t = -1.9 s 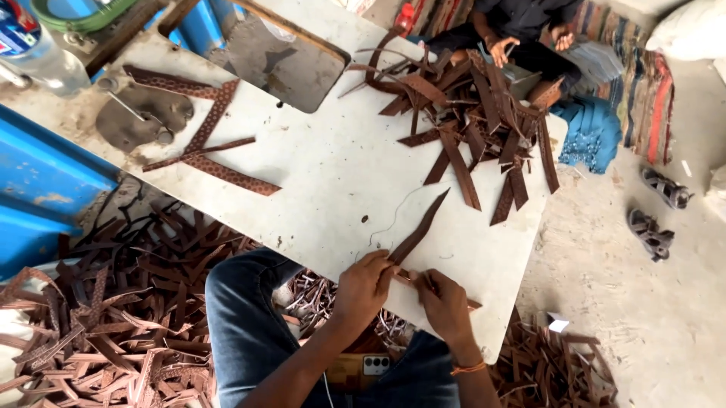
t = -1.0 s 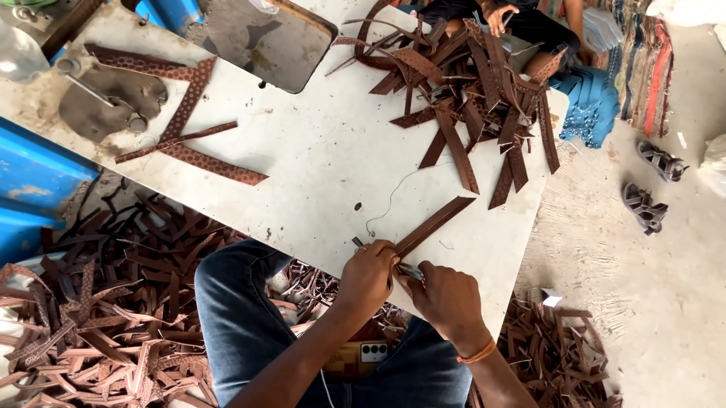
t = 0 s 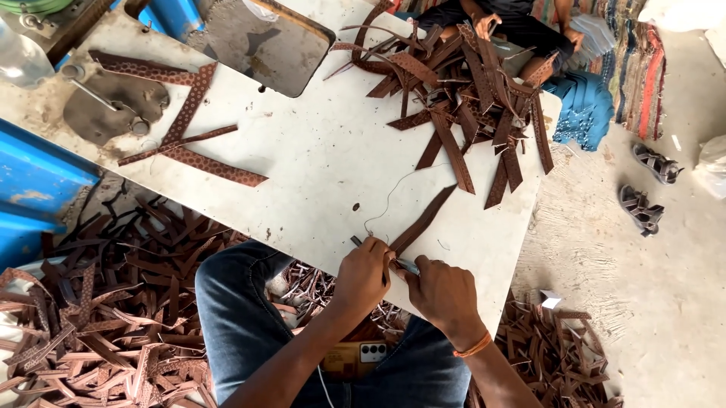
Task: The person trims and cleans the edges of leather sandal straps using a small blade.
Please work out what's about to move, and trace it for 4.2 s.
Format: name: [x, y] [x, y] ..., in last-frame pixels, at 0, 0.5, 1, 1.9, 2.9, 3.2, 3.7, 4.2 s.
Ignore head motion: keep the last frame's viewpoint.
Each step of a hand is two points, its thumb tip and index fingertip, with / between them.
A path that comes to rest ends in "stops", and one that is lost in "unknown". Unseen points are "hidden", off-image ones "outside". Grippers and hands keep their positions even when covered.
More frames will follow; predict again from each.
left hand: [390, 255]/[384, 257] [390, 253]/[384, 256] [390, 253]/[383, 256] [387, 252]/[382, 256] [395, 255]/[392, 257] [396, 256]/[391, 256] [391, 255]/[389, 258] [399, 262]/[398, 242]

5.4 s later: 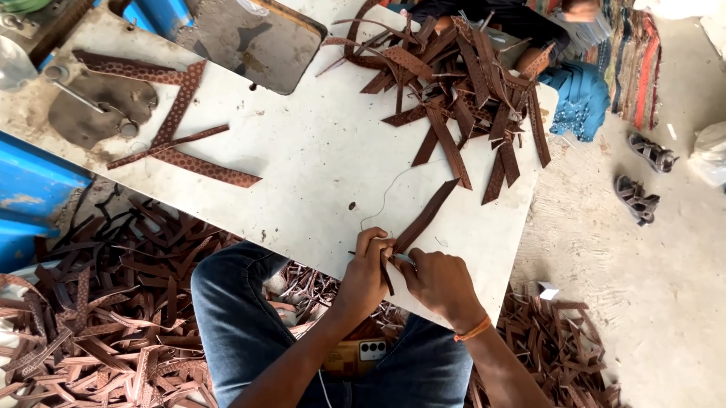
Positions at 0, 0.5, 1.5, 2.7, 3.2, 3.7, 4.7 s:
small metal trimming blade: [402, 258] [401, 262] [397, 261] [422, 302] [451, 292] [474, 284] [484, 276]
brown leather sandal strap: [400, 246] [397, 249] [394, 249] [381, 257] hidden hidden hidden
brown leather sandal strap: hidden hidden hidden hidden hidden [445, 146] [396, 224]
tangled bunch of brown leather straps: [456, 83] [456, 83] [456, 83] [456, 83] [456, 83] [456, 83] [465, 118]
left hand: [390, 253]/[388, 245] [380, 243]/[379, 247] [373, 239]/[378, 244] [230, 276]/[231, 272] unknown
right hand: [398, 262]/[415, 275] [399, 267]/[414, 272] [394, 265]/[408, 275] [423, 301]/[418, 289] [346, 289]/[336, 266] [456, 272]/[445, 275] [465, 265]/[455, 267]

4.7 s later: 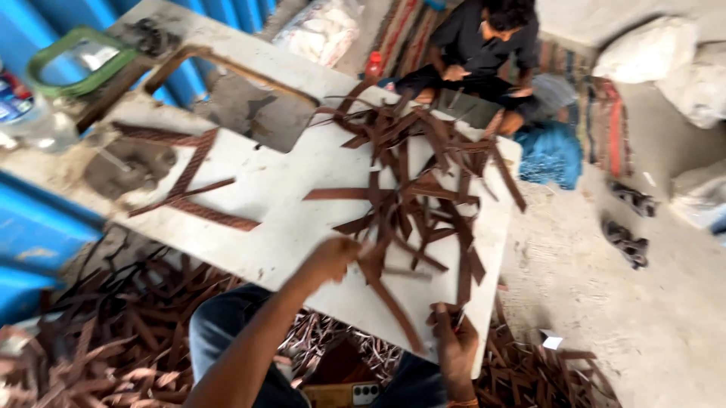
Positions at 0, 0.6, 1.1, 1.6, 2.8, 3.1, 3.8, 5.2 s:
small metal trimming blade: [458, 318] [461, 311] hidden hidden [389, 320] [391, 322] [384, 315] [383, 319]
brown leather sandal strap: [373, 272] [375, 291] [375, 303] [373, 289] [379, 302] [377, 304] stops
tangled bunch of brown leather straps: [420, 176] [404, 177] stops
left hand: [365, 245]/[359, 255] [371, 285]/[367, 302] [367, 300]/[370, 289] [384, 313]/[368, 302] [373, 318]/[372, 311] [368, 305]/[368, 306] [362, 315]/[368, 307] [357, 312]/[359, 305]
right hand: [440, 308]/[431, 311] [442, 302]/[434, 301] [451, 312]/[451, 305] [381, 320]/[378, 317] [391, 327]/[405, 332] [391, 326]/[402, 333] [386, 324]/[399, 328] [383, 323]/[400, 332]

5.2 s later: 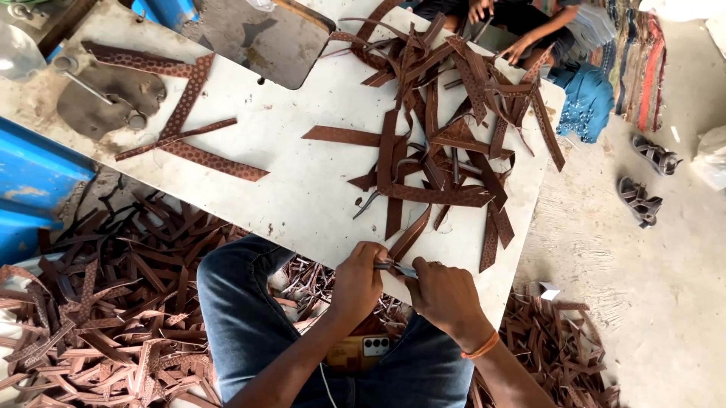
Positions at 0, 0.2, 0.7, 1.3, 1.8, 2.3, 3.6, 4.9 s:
small metal trimming blade: [404, 270] [400, 266] [401, 267] [400, 264] [404, 267] [399, 261] [394, 260] [417, 237]
brown leather sandal strap: [394, 256] [391, 253] [393, 254] [392, 253] [388, 250] [388, 247] [386, 254] [150, 301]
brown leather sandal strap: [387, 189] [387, 189] [387, 189] [387, 189] [387, 189] [387, 189] [387, 189] [371, 185]
left hand: [376, 261]/[379, 254] [378, 258]/[378, 255] [376, 255]/[374, 254] [372, 259]/[375, 255] [392, 258]/[382, 257] [370, 255]/[369, 246] [346, 231]/[352, 232] [143, 321]/[186, 315]
right hand: [404, 274]/[421, 284] [399, 272]/[414, 283] [398, 272]/[419, 281] [398, 270]/[414, 283] [397, 271]/[414, 276] [400, 267]/[414, 269] [389, 263]/[405, 273] [420, 243]/[424, 220]

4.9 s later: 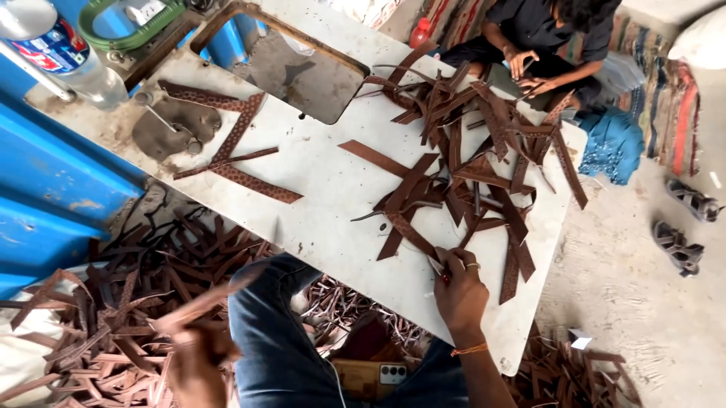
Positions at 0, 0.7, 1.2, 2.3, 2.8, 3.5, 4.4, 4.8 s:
small metal trimming blade: [438, 269] [489, 314] hidden [468, 288] [456, 286] [434, 300] [431, 298] [428, 298]
brown leather sandal strap: [395, 216] [397, 274] [427, 256] [419, 280] stops
left hand: [183, 330]/[220, 328] [395, 269]/[389, 241] [424, 260]/[429, 264] [425, 300]/[412, 290] [423, 302]/[415, 292] [413, 287]/[412, 287] [409, 289]/[408, 287] [411, 302]/[412, 289]
right hand: [441, 274]/[445, 252] [493, 299]/[478, 288] unknown

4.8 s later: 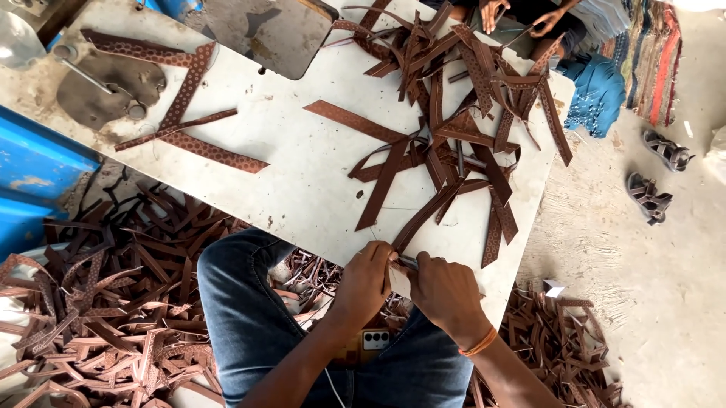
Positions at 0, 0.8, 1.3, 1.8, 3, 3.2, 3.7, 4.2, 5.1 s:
left hand: [389, 265]/[390, 253] [386, 252]/[387, 252] [386, 246]/[385, 250] [385, 252]/[381, 253] [370, 245]/[371, 249] [371, 245]/[374, 250] [367, 244]/[374, 249] [367, 245]/[375, 250] [357, 240]/[369, 246]
right hand: [407, 270]/[427, 278] [407, 268]/[424, 278] [403, 268]/[423, 276] [403, 267]/[420, 274] [400, 268]/[419, 276] [395, 269]/[418, 276] [395, 265]/[415, 277] [391, 263]/[411, 274] [393, 263]/[410, 273]

